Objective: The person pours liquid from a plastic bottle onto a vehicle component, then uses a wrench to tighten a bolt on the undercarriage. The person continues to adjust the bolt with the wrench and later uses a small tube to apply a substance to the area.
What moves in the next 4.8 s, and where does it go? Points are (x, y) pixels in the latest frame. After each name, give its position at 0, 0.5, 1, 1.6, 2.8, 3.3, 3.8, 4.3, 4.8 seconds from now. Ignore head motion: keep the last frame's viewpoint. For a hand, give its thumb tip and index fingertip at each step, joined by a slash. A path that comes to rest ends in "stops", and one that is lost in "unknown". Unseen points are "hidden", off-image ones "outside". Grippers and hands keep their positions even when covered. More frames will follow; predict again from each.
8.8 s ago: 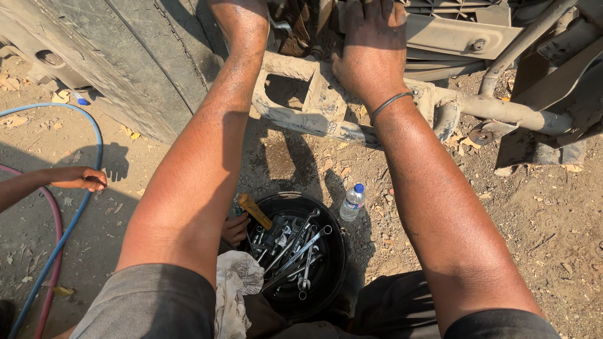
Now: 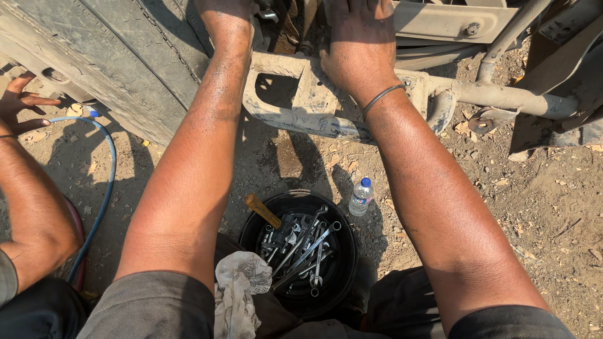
long silver offset ring wrench: hidden hidden (273, 16) (257, 9) outside (271, 30) (279, 86) (264, 121) (265, 136)
right hand: (326, 48)/outside (300, 159)/(285, 154) (383, 95)/(365, 88) (408, 89)/(379, 75) (401, 92)/(374, 77) (400, 90)/(376, 77) (340, 124)/(326, 134) (314, 136)/(306, 149) (309, 151)/(309, 148)

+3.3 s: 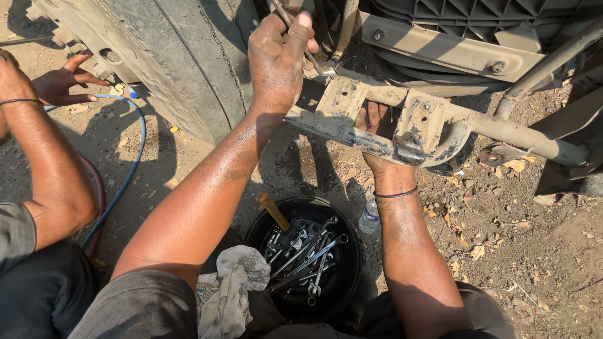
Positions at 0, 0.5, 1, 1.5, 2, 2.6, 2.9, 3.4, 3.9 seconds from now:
long silver offset ring wrench: (296, 36) (294, 87) (281, 119) (280, 134) (294, 108) (299, 147) (279, 154) (273, 154) (300, 164)
small rusty bolt: hidden hidden (314, 148) (313, 153) (315, 152) hidden hidden hidden (210, 240)
left hand: (303, 21)/(309, 31) (301, 72)/(309, 88) (286, 98)/(291, 112) (275, 95)/(283, 108) (301, 121)/(298, 131) (290, 164)/(289, 155) (278, 178)/(276, 170) (252, 208)/(254, 203) (210, 242)/(207, 239)
right hand: (417, 110)/(396, 94) (354, 134)/(340, 142) (325, 141)/(316, 152) (318, 154)/(318, 151) (325, 147)/(321, 150) (296, 159)/(290, 161) (287, 148)/(288, 157) (285, 137)/(291, 153) (321, 150)/(320, 160)

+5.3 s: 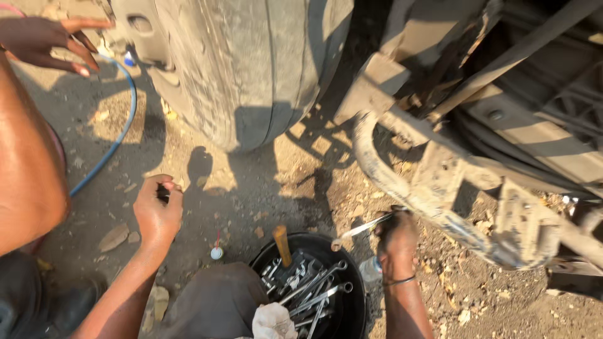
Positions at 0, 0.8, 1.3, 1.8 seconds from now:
long silver offset ring wrench: (369, 226) (253, 210) hidden outside
left hand: (177, 188)/(171, 181) (217, 173)/(225, 164) unknown
right hand: (396, 207)/(390, 206) (287, 244)/(291, 230) unknown

